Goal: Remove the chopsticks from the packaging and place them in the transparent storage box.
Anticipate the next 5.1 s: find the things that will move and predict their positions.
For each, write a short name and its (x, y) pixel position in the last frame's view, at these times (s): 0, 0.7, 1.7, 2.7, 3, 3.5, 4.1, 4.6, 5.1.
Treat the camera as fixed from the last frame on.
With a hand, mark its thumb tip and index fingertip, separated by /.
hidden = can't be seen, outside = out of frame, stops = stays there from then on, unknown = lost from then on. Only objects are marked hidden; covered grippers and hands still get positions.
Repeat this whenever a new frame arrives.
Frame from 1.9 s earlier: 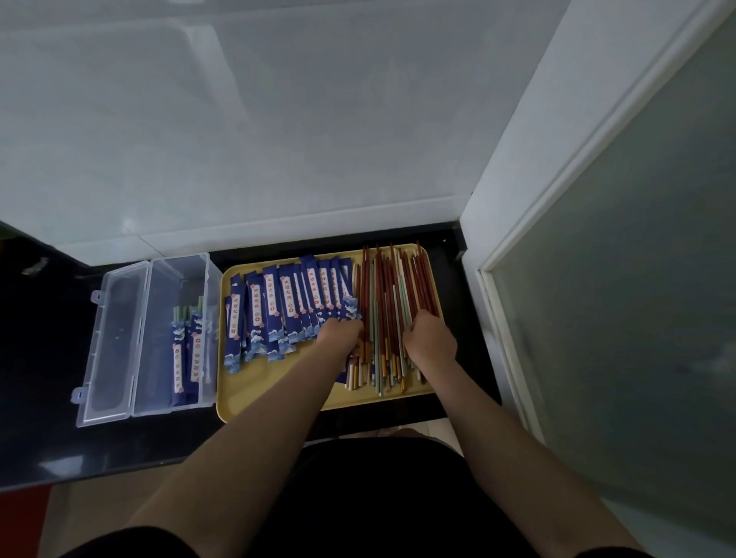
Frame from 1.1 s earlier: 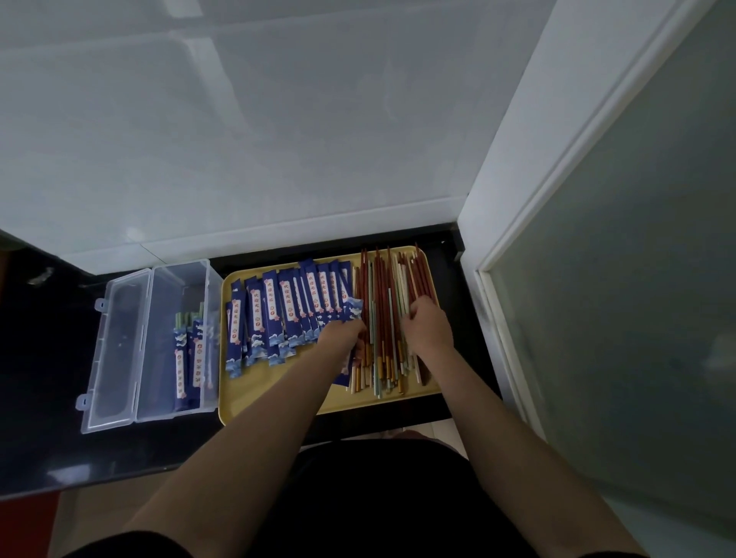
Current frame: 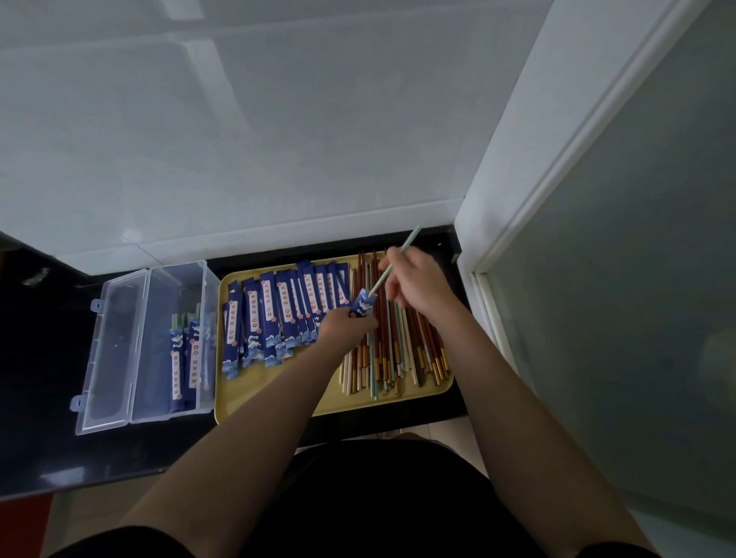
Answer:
blue paper chopstick sleeve: (355, 315) (345, 337) (342, 345) (343, 322) (342, 318) (341, 311) (287, 324) (165, 355) (173, 377)
pale green chopstick: (390, 267) (358, 296) (354, 299) (357, 288) (358, 285) (356, 277) (306, 267) (175, 298) hidden
pale green chopstick: hidden hidden (389, 324) (393, 270) (394, 248) (359, 275) (310, 267) (179, 297) hidden
left hand: (373, 322)/(363, 329) (359, 328)/(352, 337) (357, 338)/(349, 342) (357, 323)/(346, 324) (359, 325)/(348, 332) (360, 316)/(351, 324) (303, 285)/(310, 293) (170, 321)/(180, 320) (207, 330)/(205, 294)
right hand: (390, 248)/(382, 267) (392, 342)/(396, 342) (391, 331)/(394, 325) (387, 270)/(385, 266) (401, 231)/(389, 246) (365, 245)/(377, 224) (329, 263)/(318, 258) (281, 323)/(285, 325) (266, 332)/(292, 312)

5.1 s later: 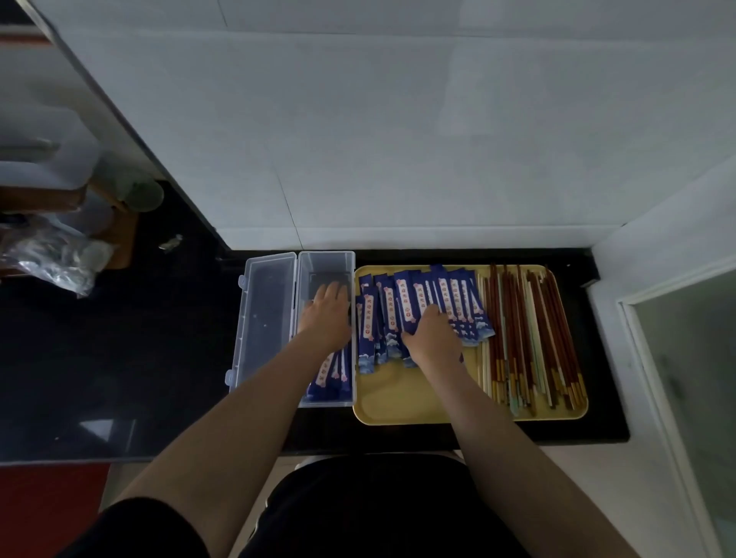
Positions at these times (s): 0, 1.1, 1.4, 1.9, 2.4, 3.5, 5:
blue paper chopstick sleeve: hidden (418, 284) (425, 262) (467, 300) (480, 338) (477, 348) (479, 382)
pale green chopstick: hidden hidden hidden hidden (535, 334) (573, 277) (500, 334)
left hand: (347, 321)/(344, 285) (341, 332)/(344, 294) (367, 286)/(363, 243) (475, 308)/(453, 315) (507, 334)/(490, 335) (519, 347)/(492, 349) (497, 348)/(497, 360)
right hand: (405, 332)/(428, 315) (429, 306)/(433, 308) (442, 277)/(449, 282) (527, 310)/(518, 317) (532, 354)/(534, 356) (598, 256)/(578, 265) (508, 374)/(514, 376)

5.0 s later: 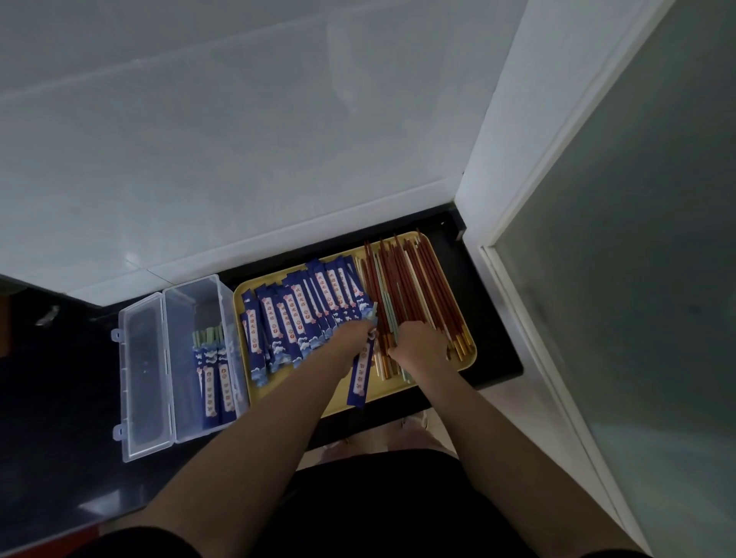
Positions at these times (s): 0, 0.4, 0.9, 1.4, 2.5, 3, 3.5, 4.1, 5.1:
blue paper chopstick sleeve: (363, 362) (363, 362) (368, 363) (369, 361) (351, 346) (328, 315) (286, 324) (171, 314) (204, 399)
pale green chopstick: (374, 311) (369, 311) (372, 310) (371, 307) hidden hidden (303, 287) (194, 287) hidden
pale green chopstick: (391, 319) (391, 319) (394, 330) (395, 324) (411, 273) (370, 248) (304, 286) (196, 286) hidden
left hand: (375, 324)/(375, 336) (371, 329)/(372, 336) (373, 331)/(375, 336) (372, 329)/(376, 334) (361, 308)/(367, 315) (348, 317)/(341, 326) (317, 309)/(304, 318) (194, 286)/(189, 271) (227, 345)/(224, 322)
right hand: (395, 345)/(401, 345) (396, 347)/(402, 346) (389, 352)/(397, 357) (390, 346)/(397, 350) (402, 289)/(401, 271) (382, 209)/(372, 232) (301, 264)/(316, 237) (301, 297)/(306, 312) (316, 332)/(332, 308)

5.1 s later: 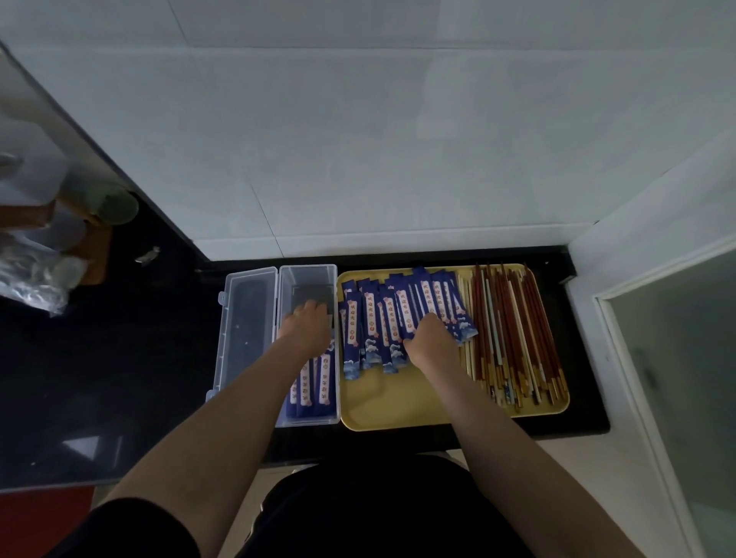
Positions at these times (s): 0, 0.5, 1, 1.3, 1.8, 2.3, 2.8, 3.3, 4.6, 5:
blue paper chopstick sleeve: (407, 316) (412, 287) (449, 306) (461, 355) (461, 358) (462, 355) (466, 355) (459, 365) (457, 360) (458, 324)
pale green chopstick: hidden hidden (501, 325) (495, 331) (547, 304) (551, 289) (548, 287) (481, 314) hidden hidden
pale green chopstick: hidden hidden hidden hidden (510, 335) (510, 335) (510, 335) (500, 332) (559, 292) (556, 275)
left hand: (325, 330)/(323, 306) (375, 298)/(388, 254) (458, 313)/(441, 316) (480, 321)/(480, 332) (461, 312)/(480, 341) (467, 321)/(476, 340) (466, 322)/(476, 344) (482, 321)/(479, 348) (481, 341)/(477, 351) (476, 330)/(465, 338)
right hand: (413, 339)/(429, 319) (422, 305)/(428, 312) (510, 322)/(506, 330) (502, 354)/(505, 352) (558, 305)/(561, 311) (597, 252)/(587, 252) (591, 254)/(580, 255) (503, 344)/(501, 337) (558, 287)/(561, 291) (598, 226)/(587, 225)

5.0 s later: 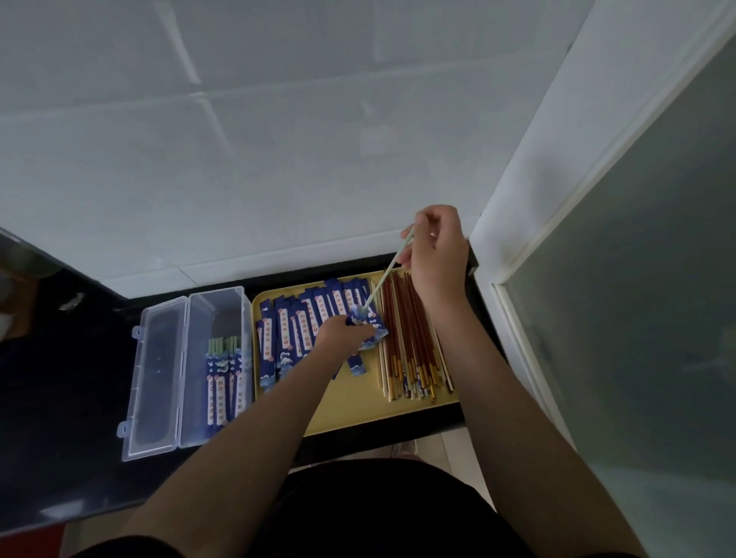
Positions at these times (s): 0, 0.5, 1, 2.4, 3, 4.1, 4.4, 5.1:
blue paper chopstick sleeve: (353, 324) (325, 324) (259, 317) hidden hidden hidden hidden hidden
blue paper chopstick sleeve: hidden hidden hidden (344, 311) (385, 359) (388, 372) stops
pale green chopstick: hidden (337, 291) (266, 275) hidden hidden hidden hidden hidden
pale green chopstick: (392, 265) (339, 289) (266, 274) hidden hidden hidden hidden hidden
left hand: (371, 328)/(360, 337) (347, 320)/(334, 329) (260, 281)/(268, 287) (346, 309)/(336, 308) (399, 334)/(392, 345) (394, 338)/(384, 350) stops
right hand: (424, 216)/(418, 217) (349, 271)/(342, 264) (338, 301)/(336, 314) (383, 303)/(382, 313) (432, 344)/(432, 343) (417, 343)/(417, 343) (410, 350)/(415, 338) (412, 339)/(412, 327)

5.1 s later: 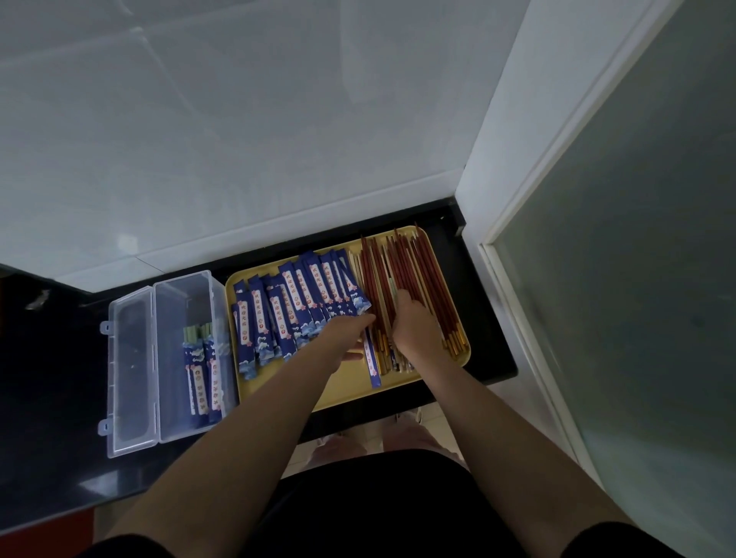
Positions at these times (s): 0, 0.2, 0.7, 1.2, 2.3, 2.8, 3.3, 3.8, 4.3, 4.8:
blue paper chopstick sleeve: (369, 347) (370, 348) (369, 348) (373, 352) (371, 314) (363, 317) (353, 307) (346, 304) (346, 311) (360, 332)
pale green chopstick: hidden hidden hidden (400, 319) (431, 274) (375, 276) (367, 277) (351, 276) (346, 273) (357, 283)
left hand: (373, 314)/(365, 327) (373, 313)/(366, 327) (372, 313)/(365, 325) (373, 318)/(370, 332) (381, 321)/(381, 324) (376, 307)/(374, 314) (362, 302)/(351, 306) (352, 303)/(343, 311) (357, 301)/(349, 312) (371, 310)/(365, 315)
right hand: (397, 311)/(397, 298) (392, 314)/(392, 269) (397, 315)/(388, 281) (412, 355)/(415, 357) (452, 228)/(452, 229) (396, 264)/(395, 257) (358, 331)/(401, 290) (397, 312)/(398, 308) (382, 314)/(384, 317) (384, 326)/(385, 308)

